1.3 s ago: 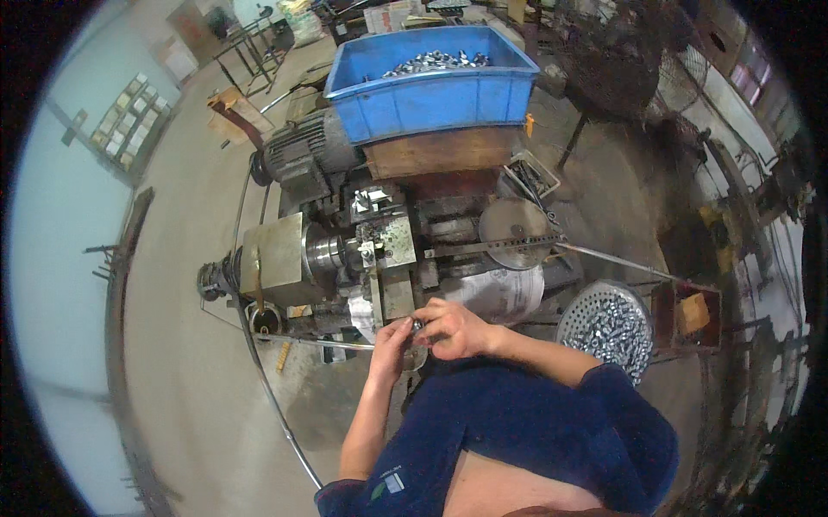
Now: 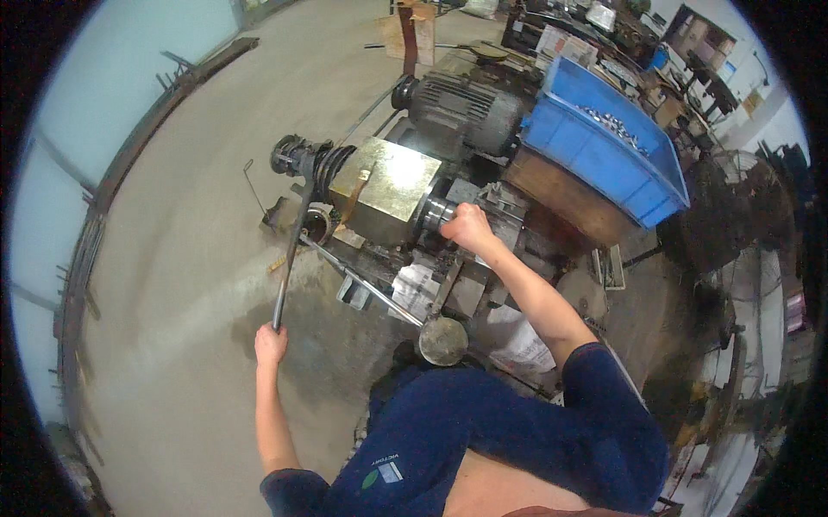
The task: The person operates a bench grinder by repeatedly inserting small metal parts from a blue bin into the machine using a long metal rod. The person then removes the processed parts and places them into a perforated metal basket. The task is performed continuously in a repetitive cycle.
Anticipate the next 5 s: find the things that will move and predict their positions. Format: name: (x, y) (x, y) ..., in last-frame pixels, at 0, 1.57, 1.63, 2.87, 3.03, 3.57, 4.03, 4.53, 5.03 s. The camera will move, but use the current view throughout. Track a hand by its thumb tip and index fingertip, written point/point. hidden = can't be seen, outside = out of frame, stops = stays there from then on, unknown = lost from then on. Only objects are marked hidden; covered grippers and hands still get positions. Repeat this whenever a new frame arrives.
long steel clamping lever: (291, 256) (255, 277) stops
steel carriage lever on large disc: (624, 371) (638, 391) (636, 388) (587, 398) (620, 388) (634, 379) stops
thin black control lever: hidden hidden hidden hidden hidden (543, 384) (546, 405) (547, 378) hidden
left hand: (285, 326)/(277, 332) (328, 289)/(324, 286) (323, 287)/(319, 285) (342, 263)/(339, 269) (346, 264)/(343, 276) (329, 302)/(325, 300) (364, 296)/(350, 294) (349, 308)/(344, 296) (225, 305)/(222, 308)
right hand: (451, 227)/(458, 226) (606, 354)/(615, 346) (612, 363)/(622, 355) (579, 399)/(585, 402) (609, 379)/(615, 376) (572, 380)/(591, 367) (546, 413)/(549, 407) (567, 325)/(570, 311) (453, 234)/(455, 226)

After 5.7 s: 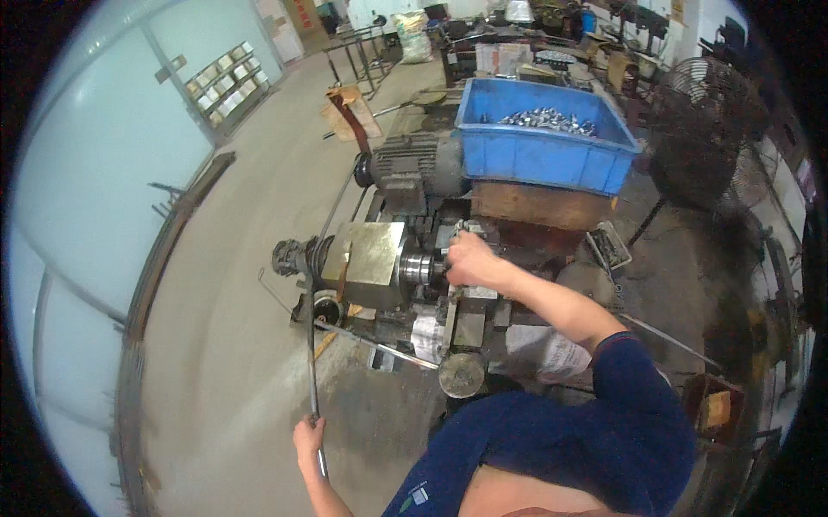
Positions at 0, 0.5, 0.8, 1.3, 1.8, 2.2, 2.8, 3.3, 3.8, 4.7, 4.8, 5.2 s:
long steel clamping lever: (312, 368) (308, 339) (301, 339) (300, 332) (306, 333) (308, 333) (314, 373) (313, 363) (312, 366) (311, 365) (310, 364) (284, 362)
small shiny metal fitting: hidden hidden hidden (625, 400) (623, 377) (525, 288) (434, 267) (439, 268) (441, 265) (429, 265) (428, 265) (437, 268)
left hand: (323, 418)/(315, 421) (317, 357)/(317, 360) (310, 359)/(310, 360) (307, 358)/(307, 361) (312, 363)/(312, 367) (317, 363)/(317, 368) (327, 402)/(320, 406) (326, 400)/(322, 405) (324, 400)/(320, 403) (322, 400)/(317, 401) (321, 400)/(316, 401) (280, 401)/(275, 398)
right hand: (459, 269)/(459, 261) (580, 241)/(577, 209) (648, 370)/(652, 364) (608, 421)/(612, 415) (625, 381)/(622, 375) (538, 309)/(523, 300) (438, 277)/(443, 271) (445, 278)/(449, 270) (445, 274)/(448, 270) (434, 273)/(437, 268) (433, 273)/(437, 268) (438, 280)/(445, 276)

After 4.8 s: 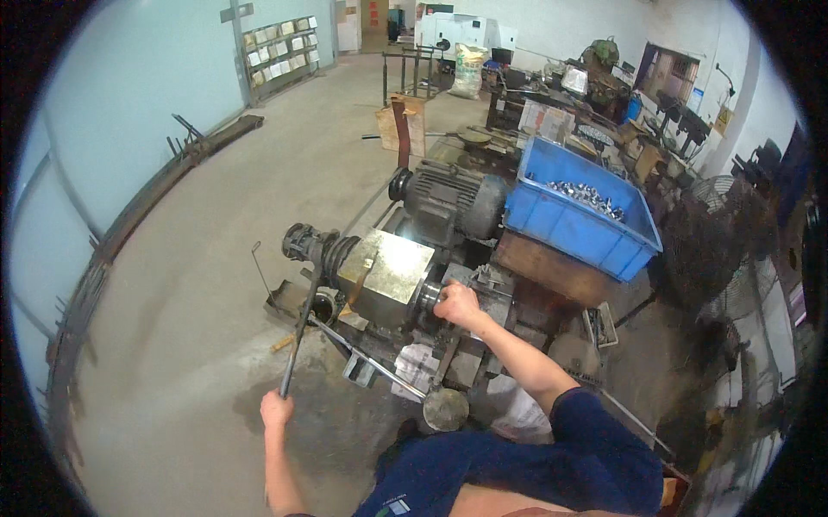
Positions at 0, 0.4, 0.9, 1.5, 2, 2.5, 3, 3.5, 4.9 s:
long steel clamping lever: (292, 359) (261, 348) (251, 330) (268, 342) (266, 351) stops
steel carriage lever on large disc: (639, 421) (639, 421) (639, 421) (639, 421) (639, 421) (639, 421) (637, 423) (594, 460) (639, 419)
left hand: (288, 397)/(283, 397) (243, 385)/(238, 381) (228, 364)/(223, 358) (249, 388)/(246, 385) (330, 379)/(321, 371) (346, 372)/(347, 365) (338, 363)/(334, 361) (345, 341)/(343, 349) (338, 367)/(329, 364)
right hand: (443, 307)/(446, 302) (446, 314)/(453, 312) (449, 311)/(455, 308) (471, 328)/(469, 304) (566, 372)/(568, 356) (586, 405)/(591, 393) (618, 417)/(624, 412) (585, 452)/(592, 452) (564, 442)/(576, 430)

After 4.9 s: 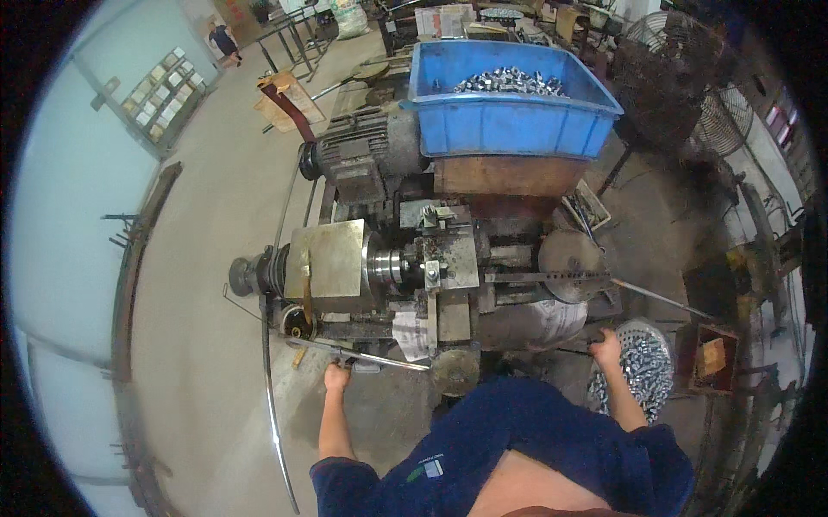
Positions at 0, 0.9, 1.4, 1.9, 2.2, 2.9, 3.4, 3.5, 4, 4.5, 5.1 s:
long steel clamping lever: (270, 398) (270, 398) (270, 398) (264, 388) (271, 396) (299, 383) (292, 366) (292, 375) (284, 375) (283, 380) (293, 386)
small shiny metal fitting: (408, 265) (408, 265) (408, 265) (405, 265) (405, 263) (412, 263) (511, 52) hidden hidden hidden hidden
small shiny metal fitting: hidden hidden hidden hidden hidden hidden hidden hidden hidden (623, 359) (441, 270)
left hand: (348, 361)/(340, 362) (373, 368)/(365, 366) (262, 417)/(257, 416) (271, 429)/(272, 438) (284, 432)/(281, 440) (329, 432)/(322, 436) (315, 400)/(312, 398) (310, 403)/(307, 403) (302, 405)/(301, 402) (300, 406)/(299, 407) (311, 410)/(309, 412)
right hand: (595, 344)/(603, 327) (577, 277)/(575, 262) (427, 264)/(420, 253) (409, 276)/(410, 265) (410, 279)/(412, 270) (421, 273)/(424, 263) (509, 98)/(498, 68) (524, 124)/(513, 95) (632, 354)/(633, 345) (606, 376)/(612, 369) (467, 302)/(452, 284)

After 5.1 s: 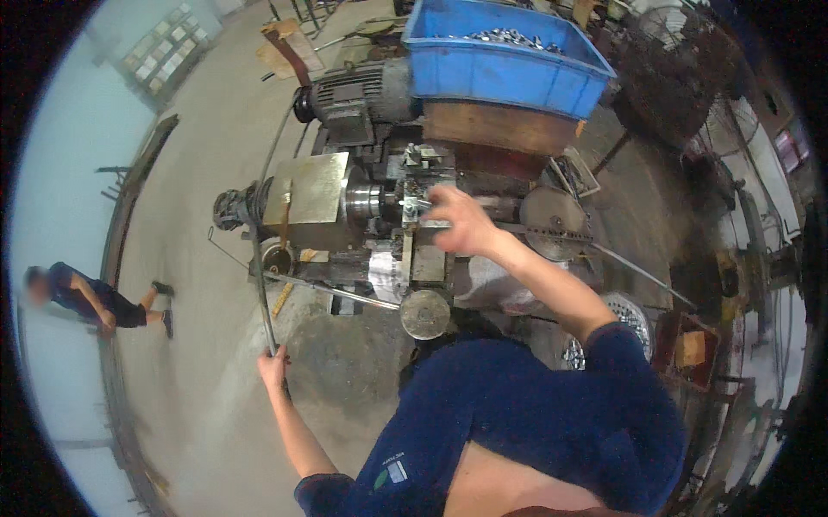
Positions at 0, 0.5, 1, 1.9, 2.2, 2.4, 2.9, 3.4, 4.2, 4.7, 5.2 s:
long steel clamping lever: (267, 319) (270, 309) (265, 312) (233, 325) stops
steel carriage lever on large disc: (643, 274) (643, 274) (643, 274) (643, 274) (643, 274) (651, 278) (637, 295) (600, 346) (646, 273) stops
thin black control lever: hidden hidden hidden (552, 317) (552, 317) (552, 317) hidden hidden hidden (559, 313) (566, 333)
small shiny metal fitting: (423, 203) (392, 195) (399, 193) (393, 199) stops
left hand: (282, 346)/(279, 349) (297, 378)/(287, 382) (268, 361)/(265, 362) (344, 314)/(337, 313) (329, 306)/(322, 303) (320, 313)/(315, 309) (310, 275)/(316, 289) (311, 276)/(311, 284) (337, 334)/(339, 341) (331, 300)/(326, 301) (348, 305)/(342, 301)
right hand: (446, 238)/(433, 219) (400, 219)/(399, 206) (399, 204)/(406, 197) (516, 250)/(515, 236) (572, 271)/(573, 259) (606, 265)/(612, 249) (624, 286)/(629, 284) (586, 331)/(594, 328) (623, 266)/(636, 255) (574, 322)/(582, 307) (575, 342)/(579, 336)

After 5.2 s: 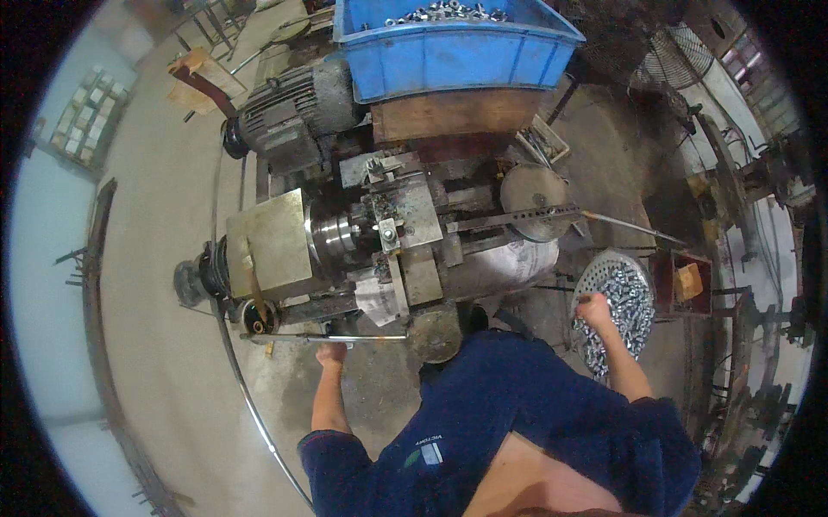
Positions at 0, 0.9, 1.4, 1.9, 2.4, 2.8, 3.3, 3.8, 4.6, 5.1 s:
long steel clamping lever: (246, 392) (256, 400) (299, 415) (272, 385) (257, 378) (252, 372) (253, 376) (256, 380) (285, 413) (285, 413)
small shiny metal fitting: (362, 233) (357, 226) (368, 222) outside hidden hidden hidden hidden hidden hidden
small shiny metal fitting: hidden hidden hidden hidden hidden hidden hidden (584, 284) (457, 300) (397, 270)
left hand: (342, 337)/(334, 335) (274, 437)/(277, 441) (324, 428)/(323, 436) (299, 412)/(290, 414) (286, 402)/(285, 400) (281, 400)/(280, 398) (277, 401)/(277, 400) (279, 402)/(278, 401) (447, 301)/(456, 305) (367, 351)/(350, 333)
right hand: (579, 306)/(580, 299) (369, 241)/(367, 234) (378, 225)/(374, 216) (456, 27)/outside (620, 232)/(620, 221) (585, 322)/(586, 317) (586, 315)/(587, 310) (579, 306)/(580, 299) (486, 328)/(467, 318) (430, 301)/(412, 288)

